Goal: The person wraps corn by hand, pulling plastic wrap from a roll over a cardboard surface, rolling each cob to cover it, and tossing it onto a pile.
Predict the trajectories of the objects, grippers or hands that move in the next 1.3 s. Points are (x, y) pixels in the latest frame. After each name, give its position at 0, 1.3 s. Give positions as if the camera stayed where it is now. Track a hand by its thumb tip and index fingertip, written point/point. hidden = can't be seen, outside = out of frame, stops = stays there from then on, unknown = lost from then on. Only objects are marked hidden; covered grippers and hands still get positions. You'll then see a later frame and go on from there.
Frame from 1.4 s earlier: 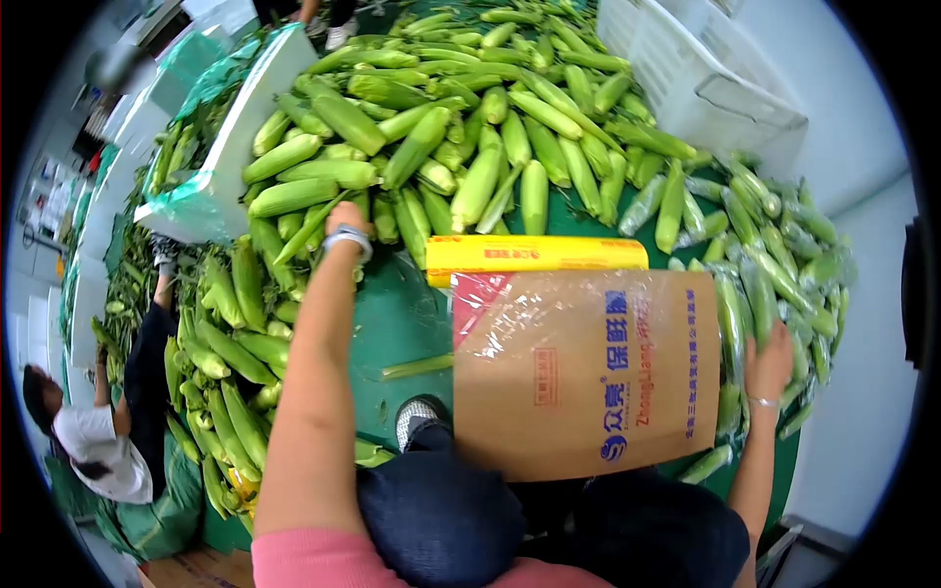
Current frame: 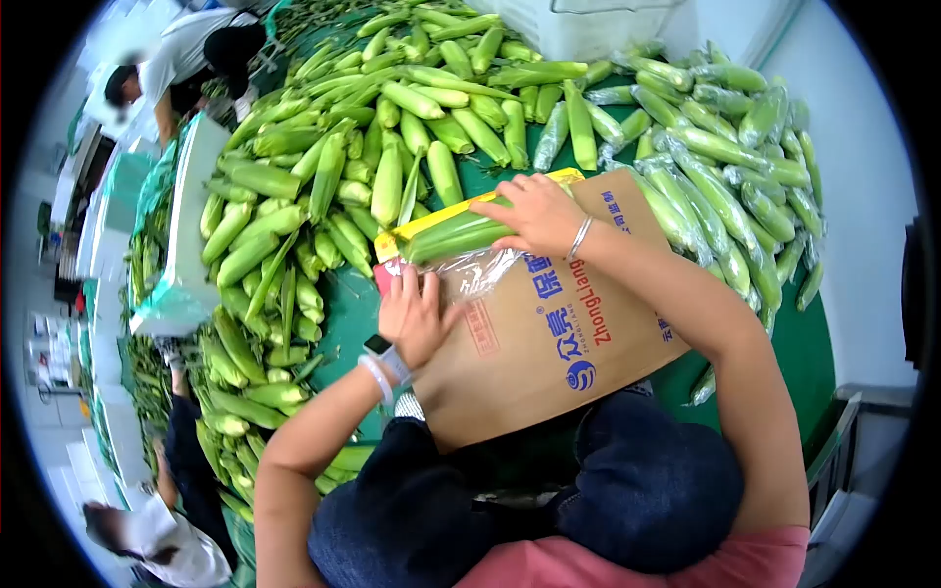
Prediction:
green corn cob: (463, 232) (533, 391)
left hand: (450, 295)/(433, 287) (488, 407)/(507, 377)
right hand: (498, 245)/(476, 206) (526, 213)/(535, 204)

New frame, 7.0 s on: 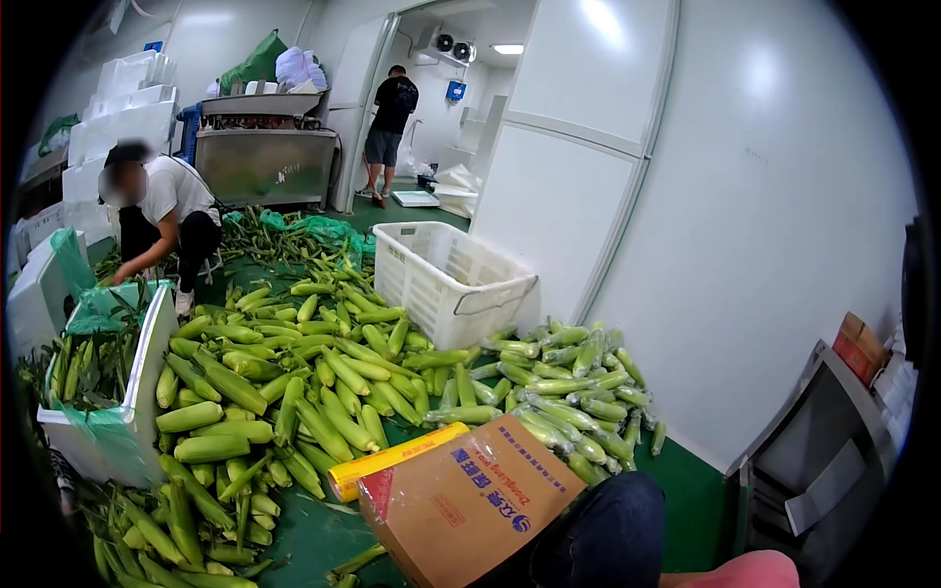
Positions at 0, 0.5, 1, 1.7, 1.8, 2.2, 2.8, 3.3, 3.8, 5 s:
green corn cob: hidden hidden hidden (426, 438) (438, 432) (455, 453) (470, 482) (464, 473) (487, 517) (497, 422)

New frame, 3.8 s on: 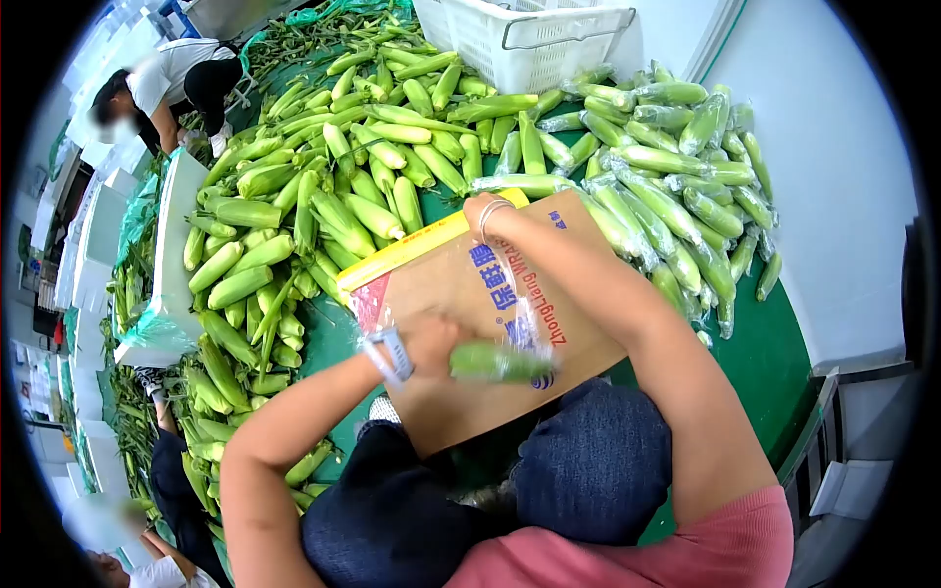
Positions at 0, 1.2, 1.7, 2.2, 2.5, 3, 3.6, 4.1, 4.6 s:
yellow plastic wrap roll: (429, 238) (412, 251) stops
green corn cob: (493, 362) (525, 216) (645, 228) hidden hidden hidden hidden hidden hidden
green corn cob: hidden hidden (254, 398) (442, 237) (451, 253) (418, 266) (460, 397) (449, 278) (367, 402)
left hand: (445, 385)/(468, 352) (289, 369)/(288, 374) (244, 398)/(251, 393) (408, 285)/(397, 241) (419, 285)/(418, 253) (314, 302)/(281, 305) (426, 439)/(421, 435) (456, 309)/(440, 268) (351, 409)/(393, 403)
right hand: (477, 242)/(481, 228) (585, 241)/(592, 201) (563, 256)/(581, 247) (543, 280)/(544, 284) (503, 212)/(503, 215) (442, 272)/(423, 240) (488, 397)/(470, 366) (459, 241)/(456, 229) (460, 271)/(459, 255)

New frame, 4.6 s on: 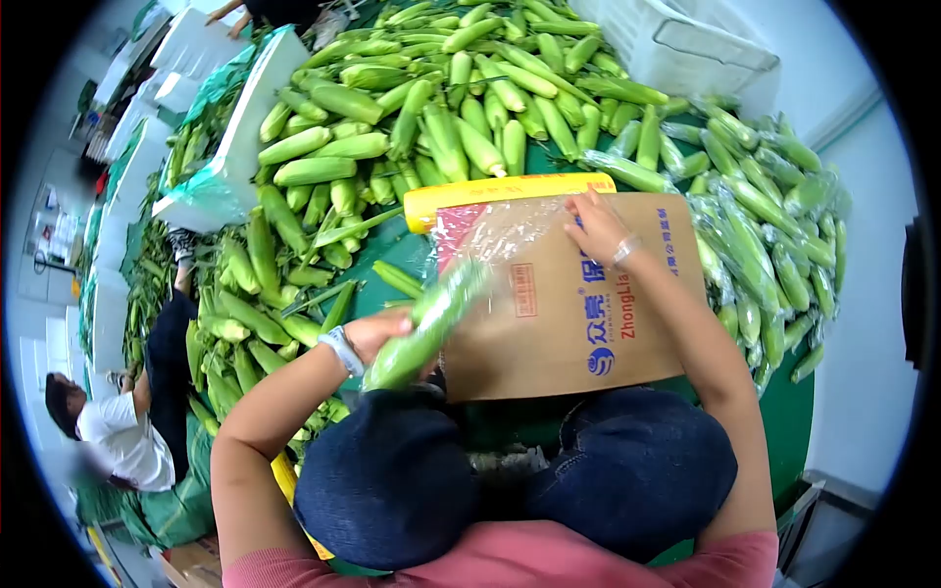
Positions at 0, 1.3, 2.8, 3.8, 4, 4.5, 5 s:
green corn cob: (426, 326) (764, 239) (769, 244) hidden hidden hidden hidden
green corn cob: (315, 171) (315, 171) (315, 171) (314, 173) (346, 152) (485, 182) (555, 205)
green corn husk scraps: hidden (354, 265) outside hidden hidden hidden hidden
left hand: (410, 327)/(451, 336) (346, 299)/(336, 296) outside (322, 152)/(322, 166) (338, 152)/(362, 149) (452, 160)/(506, 163) (519, 225)/(535, 180)
right hand: (560, 229)/(563, 213) (766, 269)/(793, 263) (758, 275)/(793, 262) (741, 260)/(750, 240) (643, 264)/(660, 267) (600, 253)/(629, 263) (673, 252)/(668, 259)

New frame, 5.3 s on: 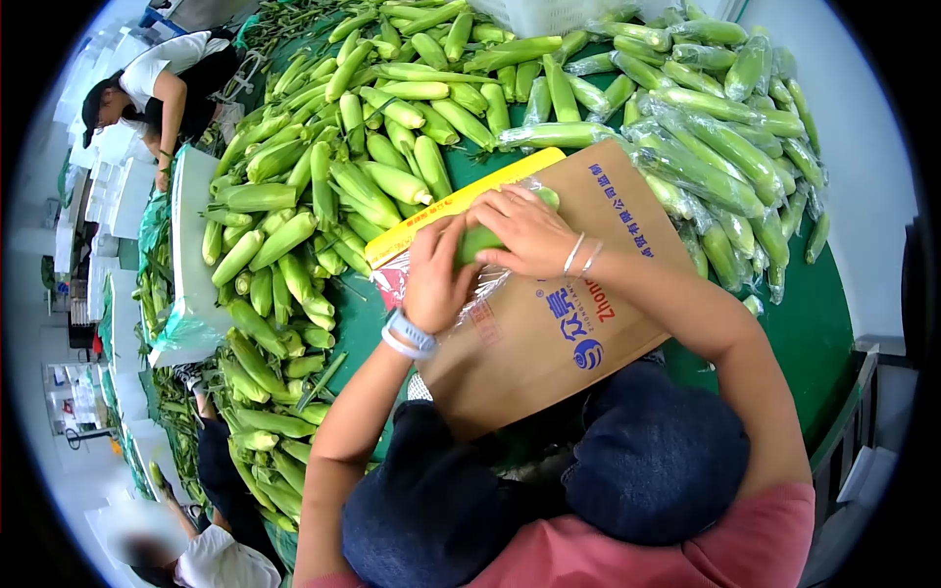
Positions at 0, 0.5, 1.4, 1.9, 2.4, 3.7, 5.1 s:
yellow plastic wrap roll: (465, 198) (465, 198) (445, 213) (452, 205) stops
green corn cob: (493, 232) (497, 299) (519, 292) (357, 374) (384, 341) hidden hidden
green corn cob: hidden hidden hidden hidden hidden (399, 188) (478, 309)
left hand: (481, 266)/(468, 222) (399, 389)/(396, 395) (505, 317)/(505, 274) (340, 368)/(370, 348) (407, 283)/(400, 298) (397, 237)/(367, 195) (519, 377)/(509, 308)
right hand: (481, 251)/(474, 228) (525, 312)/(490, 284) (503, 191)/(504, 184) (463, 290)/(463, 257) (482, 264)/(462, 240) (586, 225)/(588, 238) (453, 251)/(453, 233)

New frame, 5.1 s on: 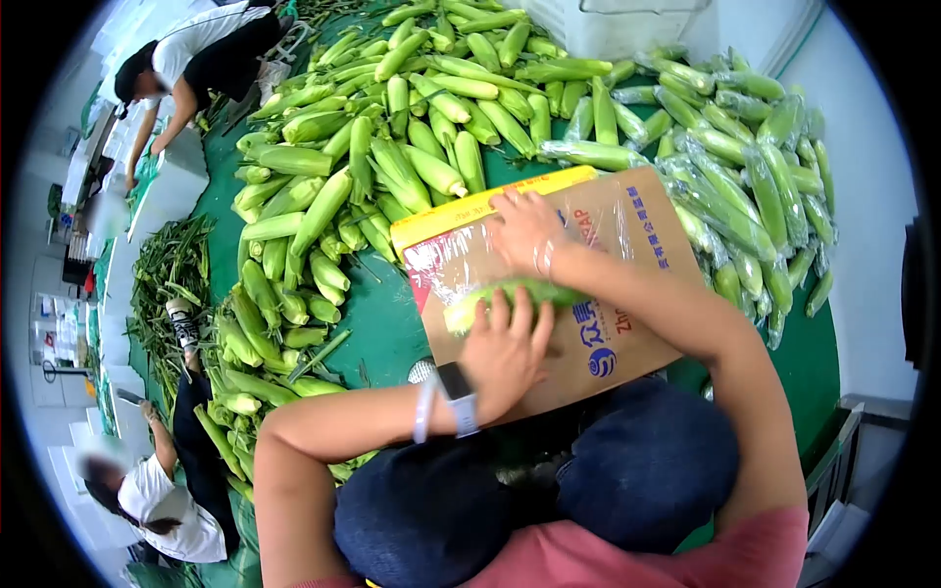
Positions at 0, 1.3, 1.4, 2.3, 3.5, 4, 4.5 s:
green corn cob: (512, 300) (366, 311) (391, 325) (714, 134) hidden hidden hidden
green corn cob: hidden hidden hidden (285, 429) (521, 224) (497, 241) (540, 335)
left hand: (539, 373)/(543, 303) (357, 303)/(309, 275) (323, 309)/(295, 299) (306, 422)/(289, 439) (491, 264)/(491, 210) (446, 314)/(437, 308) (522, 388)/(508, 366)
right hand: (491, 243)/(493, 225) (454, 394)/(446, 353) (478, 348)/(467, 303) (750, 199)/(776, 165) (669, 193)/(670, 206) (511, 254)/(502, 215) (529, 312)/(520, 287)

